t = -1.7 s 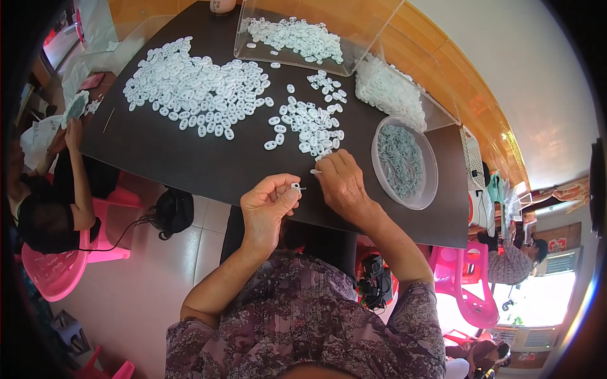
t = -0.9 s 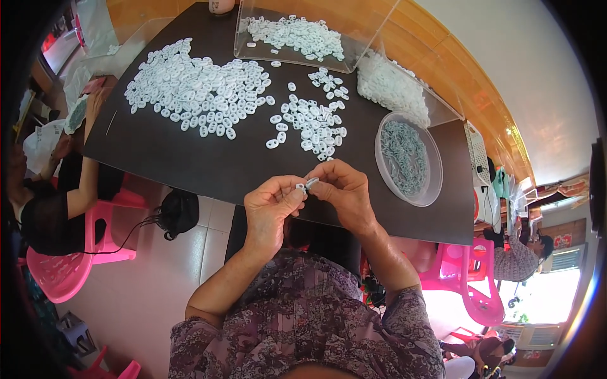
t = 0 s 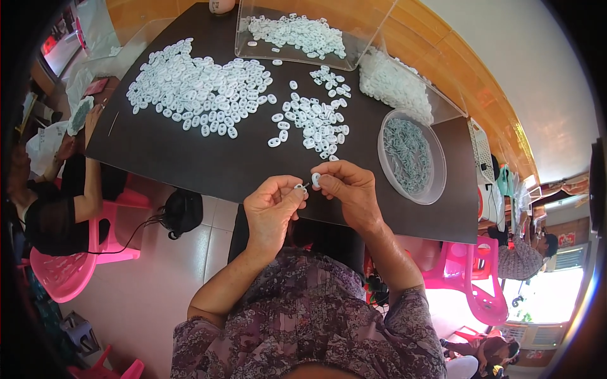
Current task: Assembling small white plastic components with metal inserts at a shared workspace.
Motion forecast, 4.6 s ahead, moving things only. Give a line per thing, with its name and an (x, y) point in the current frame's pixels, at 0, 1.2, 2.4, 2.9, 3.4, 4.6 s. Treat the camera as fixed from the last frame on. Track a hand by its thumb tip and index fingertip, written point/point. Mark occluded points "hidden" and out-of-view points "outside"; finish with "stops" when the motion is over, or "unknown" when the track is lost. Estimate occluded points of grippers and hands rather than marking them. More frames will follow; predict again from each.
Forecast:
white oval two-hole plastic housing: (316, 180) (308, 181) (303, 183) (306, 185) (305, 185) (299, 194)
right hand: (322, 178)/(316, 171) (316, 180)/(311, 173) (312, 184)/(309, 178) (313, 187)/(310, 178) (307, 198)/(308, 176) (298, 203)/(305, 187)

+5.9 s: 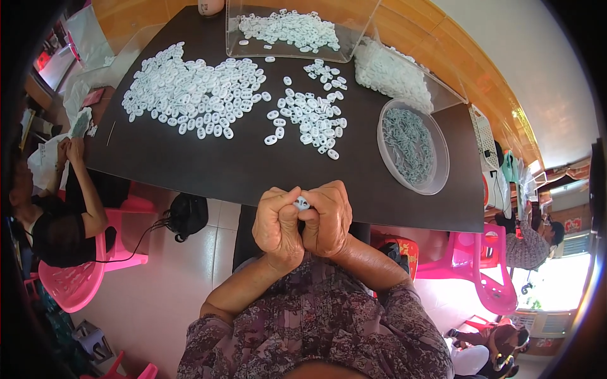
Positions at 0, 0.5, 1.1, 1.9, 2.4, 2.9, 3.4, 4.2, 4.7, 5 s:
white oval two-hole plastic housing: (302, 203) (330, 185) (433, 59) hidden hidden hidden hidden hidden hidden hidden
small white plastic slider: hidden hidden hidden (320, 169) (317, 179) (319, 183) (321, 186) (315, 180) (309, 184) (307, 184)
small metal spring: hidden hidden hidden hidden hidden hidden hidden (361, 166) (316, 184) (314, 185)
left hand: (297, 208)/(296, 191) (301, 183)/(304, 172) (312, 161)/(316, 158) (318, 165)/(319, 168) (313, 174)/(314, 173) (314, 178)/(315, 181) (318, 181)/(319, 181) (316, 180)/(317, 177) (309, 185)/(312, 182) (306, 184)/(308, 184)
right hand: (299, 208)/(304, 193) (337, 185)/(340, 183) (436, 58)/(438, 60) (328, 171)/(326, 175) (349, 176)/(348, 170) (392, 154)/(393, 151) (391, 146)/(394, 149) (367, 169)/(370, 161) (324, 187)/(324, 178) unknown

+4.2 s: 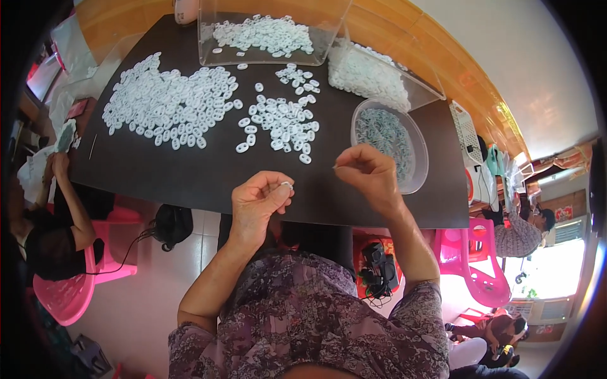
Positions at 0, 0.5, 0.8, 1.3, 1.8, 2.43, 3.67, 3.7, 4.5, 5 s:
small white plastic slider: (286, 185) (280, 188) (279, 189) (277, 189) (277, 191) (273, 187) (267, 182) (268, 182) (258, 175) (264, 184)
small metal spring: (334, 168) (287, 188) (285, 189) (282, 190) (281, 191) hidden (274, 181) (275, 180) (263, 173) (268, 181)
white oval two-hole plastic housing: (305, 158) (305, 158) (305, 158) (305, 158) (305, 158) (305, 158) (299, 161) (298, 164) (266, 185) (274, 173)
left hand: (287, 185)/(289, 182) (280, 190)/(283, 186) (278, 189)/(280, 189) (276, 190)/(277, 191) (278, 192)/(277, 192) (271, 188)/(271, 187) (265, 180)/(268, 179) (265, 180)/(268, 179) (254, 176)/(257, 172) (262, 184)/(261, 179)
right hand: (340, 170)/(342, 163) (295, 191)/(295, 182) unknown

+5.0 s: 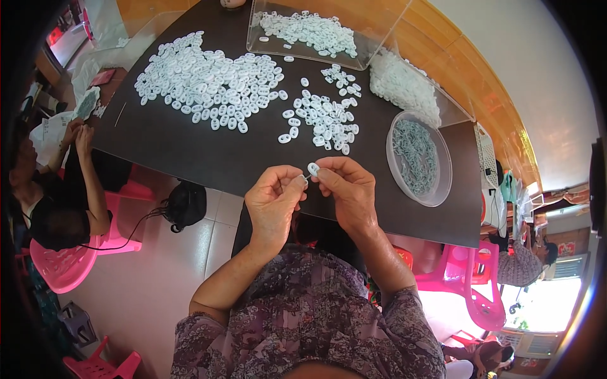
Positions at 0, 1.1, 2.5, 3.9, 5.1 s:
small white plastic slider: (303, 178) (306, 185) (304, 189) hidden (298, 203)
white oval two-hole plastic housing: (313, 170) (306, 177) (303, 183) (300, 189) (298, 197)
left hand: (302, 178)/(301, 173) (304, 183)/(303, 165) (298, 191)/(301, 177) (293, 192)/(297, 179) (293, 199)/(295, 184)
right hand: (322, 172)/(319, 164) (315, 181)/(313, 175) (309, 189)/(310, 177) (298, 196)/(304, 179) (306, 200)/(303, 191)

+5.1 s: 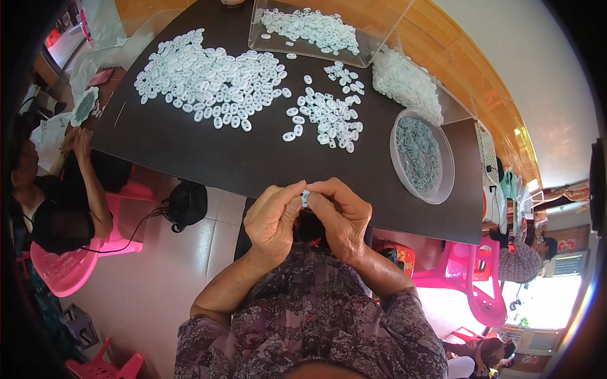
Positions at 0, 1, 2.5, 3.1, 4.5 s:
white oval two-hole plastic housing: (305, 196) (303, 196) (301, 195) (303, 194) (319, 150)
left hand: (300, 198)/(302, 183) (295, 200)/(297, 182) (291, 196)/(297, 189) (290, 195)/(297, 187) (312, 148)/(309, 152)
right hand: (312, 198)/(310, 190) (296, 208)/(306, 186) (301, 199)/(306, 183) (303, 197)/(309, 182) (381, 126)/(381, 118)

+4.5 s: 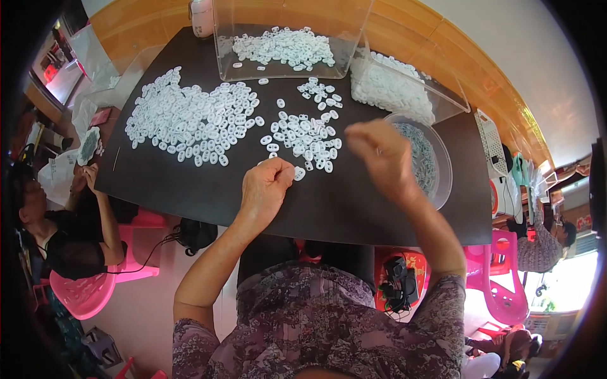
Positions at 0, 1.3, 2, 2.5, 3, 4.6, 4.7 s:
white oval two-hole plastic housing: (299, 173) (417, 78) hidden hidden hidden hidden hidden
left hand: (291, 172)/(289, 177) (289, 162)/(294, 153) (310, 183)/(307, 180) (301, 181)/(303, 179) (309, 185)/(304, 178) (297, 194)/(295, 194) (297, 195)/(295, 195)
right hand: (356, 142)/(354, 133) (416, 80)/(419, 72) (355, 156)/(352, 152) (320, 160)/(322, 154) (323, 159)/(323, 157) (392, 168)/(393, 164) (388, 169)/(388, 166)

